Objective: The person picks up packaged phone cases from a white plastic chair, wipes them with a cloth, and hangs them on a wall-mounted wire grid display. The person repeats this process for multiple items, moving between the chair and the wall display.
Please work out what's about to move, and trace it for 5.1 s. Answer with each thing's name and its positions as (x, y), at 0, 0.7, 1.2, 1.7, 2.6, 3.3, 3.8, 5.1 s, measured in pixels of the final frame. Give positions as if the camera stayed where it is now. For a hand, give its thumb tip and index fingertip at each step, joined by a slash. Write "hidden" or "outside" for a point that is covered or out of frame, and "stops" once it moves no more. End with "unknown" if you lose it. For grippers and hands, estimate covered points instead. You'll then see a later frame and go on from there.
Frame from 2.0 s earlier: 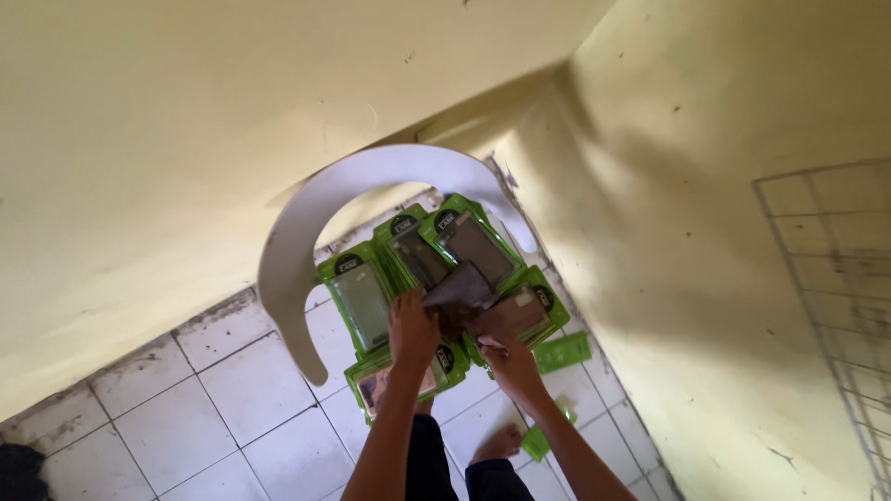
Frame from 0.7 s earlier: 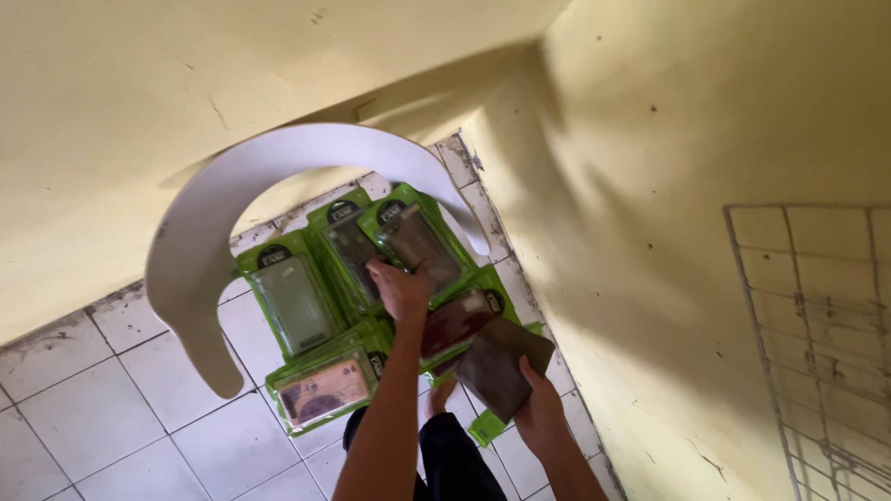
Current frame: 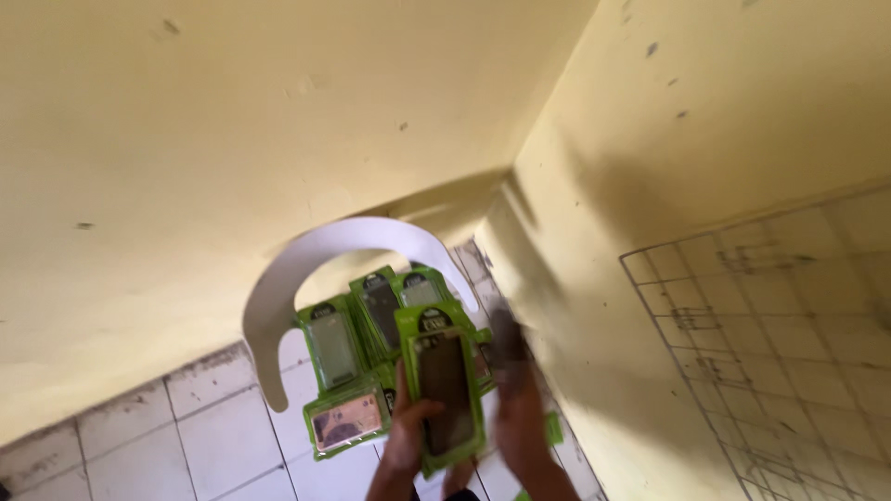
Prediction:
dark brown wiping cloth: (508, 348) (489, 425) (557, 399) (509, 344) (471, 412) (410, 340) (402, 347) hidden
dark gray phone case in green package: (443, 390) (407, 334) (502, 344) (459, 355) (344, 381) (343, 423) (443, 424) hidden
left hand: (433, 406)/(405, 353) (377, 332)/(395, 310) (446, 364)/(501, 339) (438, 362)/(474, 326) (322, 388)/(308, 364) (327, 420)/(325, 406) (431, 415)/(435, 397) unknown
right hand: (502, 379)/(505, 350) (496, 449)/(487, 400) (515, 427)/(505, 366) (470, 380)/(459, 316) (486, 387)/(479, 381) (420, 359)/(428, 337) (492, 435)/(491, 419) unknown

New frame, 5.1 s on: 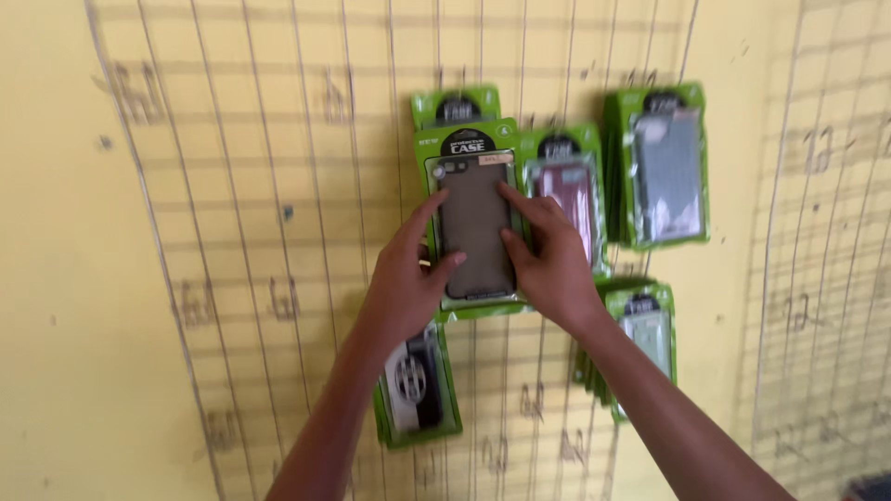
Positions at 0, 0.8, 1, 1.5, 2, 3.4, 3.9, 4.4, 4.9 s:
dark gray phone case in green package: (475, 223) (469, 167) (457, 170) (454, 166) (447, 202) hidden hidden hidden hidden
left hand: (465, 257)/(442, 186) (452, 185)/(437, 130) (449, 186)/(434, 123) (454, 213)/(429, 152) (324, 367)/(294, 324) outside outside outside outside
right hand: (505, 238)/(502, 186) (489, 173)/(491, 128) (470, 197)/(476, 139) (474, 241)/(475, 193) (363, 357)/(356, 344) outside outside outside outside

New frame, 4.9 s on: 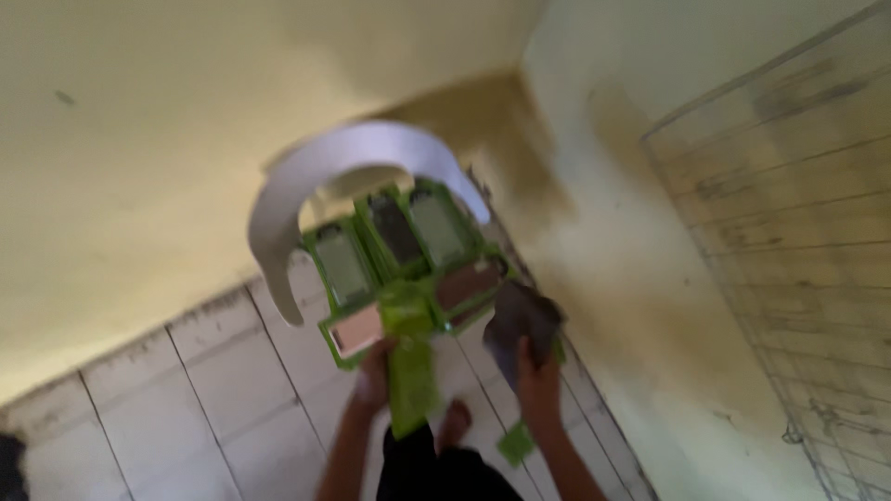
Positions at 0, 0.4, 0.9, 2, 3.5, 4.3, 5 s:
dark brown wiping cloth: (522, 328) (380, 343) (379, 428) (493, 396) (431, 418) (477, 433) (334, 460)
pink patterned phone case in green package: (408, 359) (371, 338) (370, 367) (472, 453) (421, 426) (460, 421) (303, 397)
left hand: (400, 336)/(417, 310) (335, 310)/(381, 281) (314, 296)/(395, 280) (431, 354)/(487, 342) (383, 334)/(437, 320) (441, 378)/(458, 347) (239, 401)/(293, 346)
right hand: (511, 342)/(517, 323) (366, 371)/(368, 317) (396, 436)/(402, 375) (433, 412)/(438, 344) (426, 450)/(414, 408) (481, 458)/(468, 416) outside/(322, 457)

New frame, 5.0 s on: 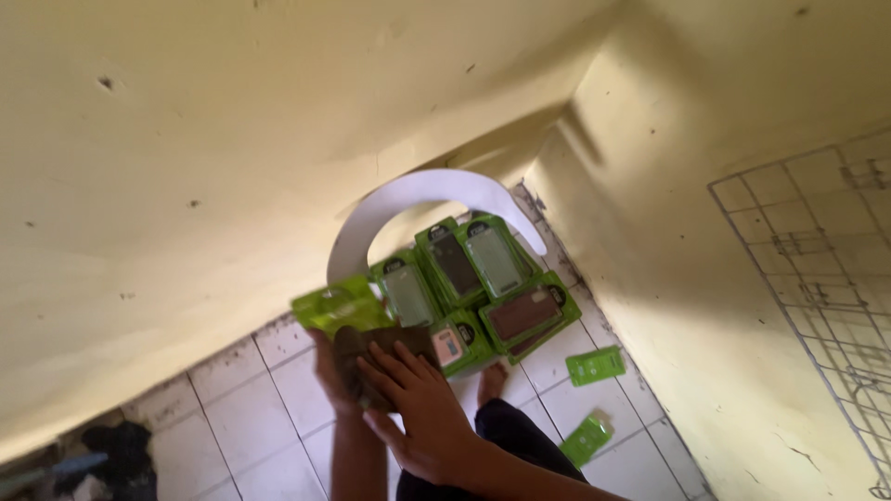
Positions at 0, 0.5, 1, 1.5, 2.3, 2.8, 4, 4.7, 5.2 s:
dark brown wiping cloth: (383, 362) (413, 391) (419, 298) (444, 276) hidden hidden hidden hidden (424, 285)
pink patterned phone case in green package: (355, 334) (365, 346) (360, 392) (419, 365) outside hidden hidden hidden hidden
left hand: (306, 336)/(346, 299) (337, 343)/(320, 326) (342, 393)/(310, 372) (408, 368)/(380, 328) outside unknown
right hand: (372, 414)/(371, 376) (420, 352)/(419, 344) (440, 296)/(444, 289) (495, 297)/(489, 294) outside unknown

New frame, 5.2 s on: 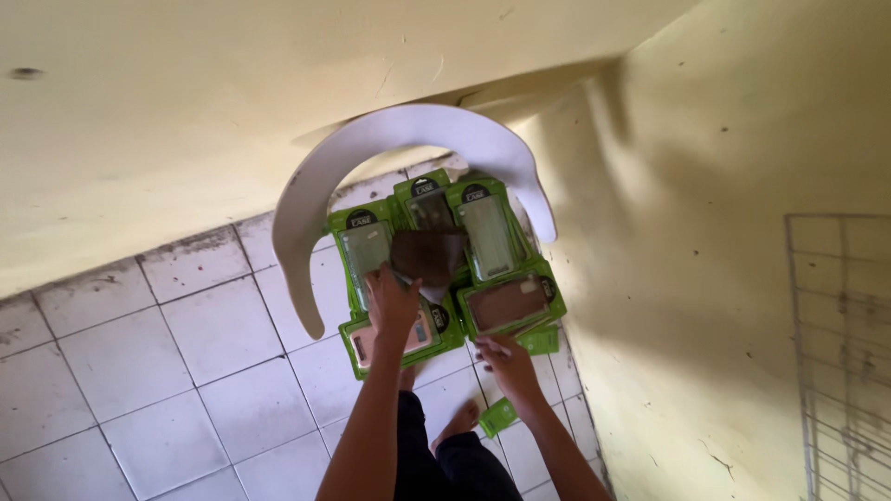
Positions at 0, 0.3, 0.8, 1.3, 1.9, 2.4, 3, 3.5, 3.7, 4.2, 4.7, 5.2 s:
dark brown wiping cloth: (425, 260) (422, 261) (428, 268) (528, 329) (576, 345) (575, 361) (598, 368) (617, 377) (580, 421) (739, 304) (630, 360) (713, 419)
maroon phone case in green package: (510, 302) (510, 302) (510, 302) (510, 302) (501, 260) (491, 249) (520, 265) (577, 319) (571, 337) (606, 436) (628, 349) (590, 371)
left hand: (420, 284)/(383, 268) (411, 282)/(399, 275) (426, 308)/(414, 277) (526, 361)/(528, 324) (490, 296)/(477, 248) (474, 278)/(479, 254) (505, 299)/(509, 285) (571, 374)/(574, 321) (567, 369)/(603, 337) (603, 384)/(641, 380) (610, 359)/(616, 307) (594, 354)/(623, 309)
right hand: (482, 347)/(476, 339) (472, 332)/(466, 326) (471, 273)/(448, 272) (541, 341)/(521, 331) (592, 344)/(582, 336) (589, 359)/(578, 350) (610, 369)/(596, 358) (572, 414)/(613, 365) (532, 422)/(549, 375) (691, 358)/(743, 302) (600, 406)/(595, 379) (737, 419)/(700, 379)

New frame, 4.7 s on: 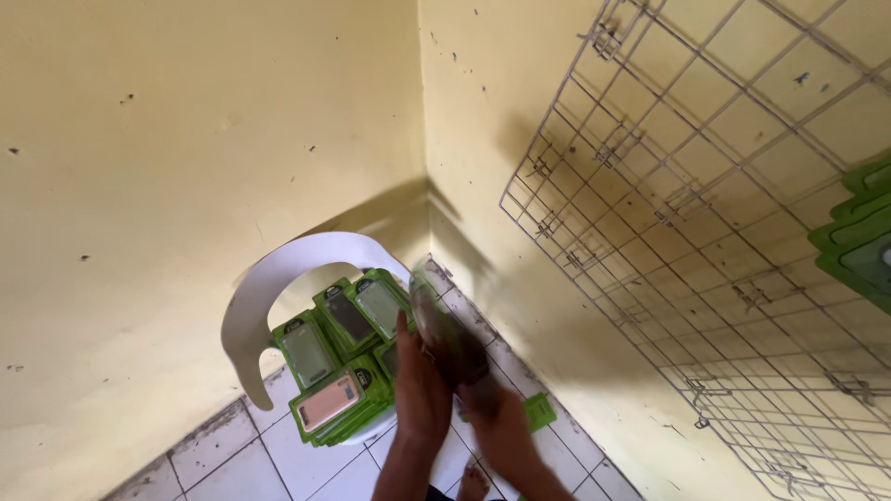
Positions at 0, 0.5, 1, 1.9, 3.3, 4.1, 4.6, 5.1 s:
dark brown wiping cloth: (454, 348) (530, 365) (402, 326) (425, 390) hidden hidden hidden hidden
maroon phone case in green package: (433, 334) (419, 360) (408, 352) (359, 441) (865, 385) hidden hidden hidden
left hand: (406, 337)/(409, 310) (398, 339)/(417, 311) (380, 347)/(404, 318) (313, 426)/(328, 416) (889, 316)/outside unknown
right hand: (458, 394)/(461, 382) (536, 355)/(525, 348) (393, 376)/(384, 317) (425, 384)/(440, 381) outside unknown

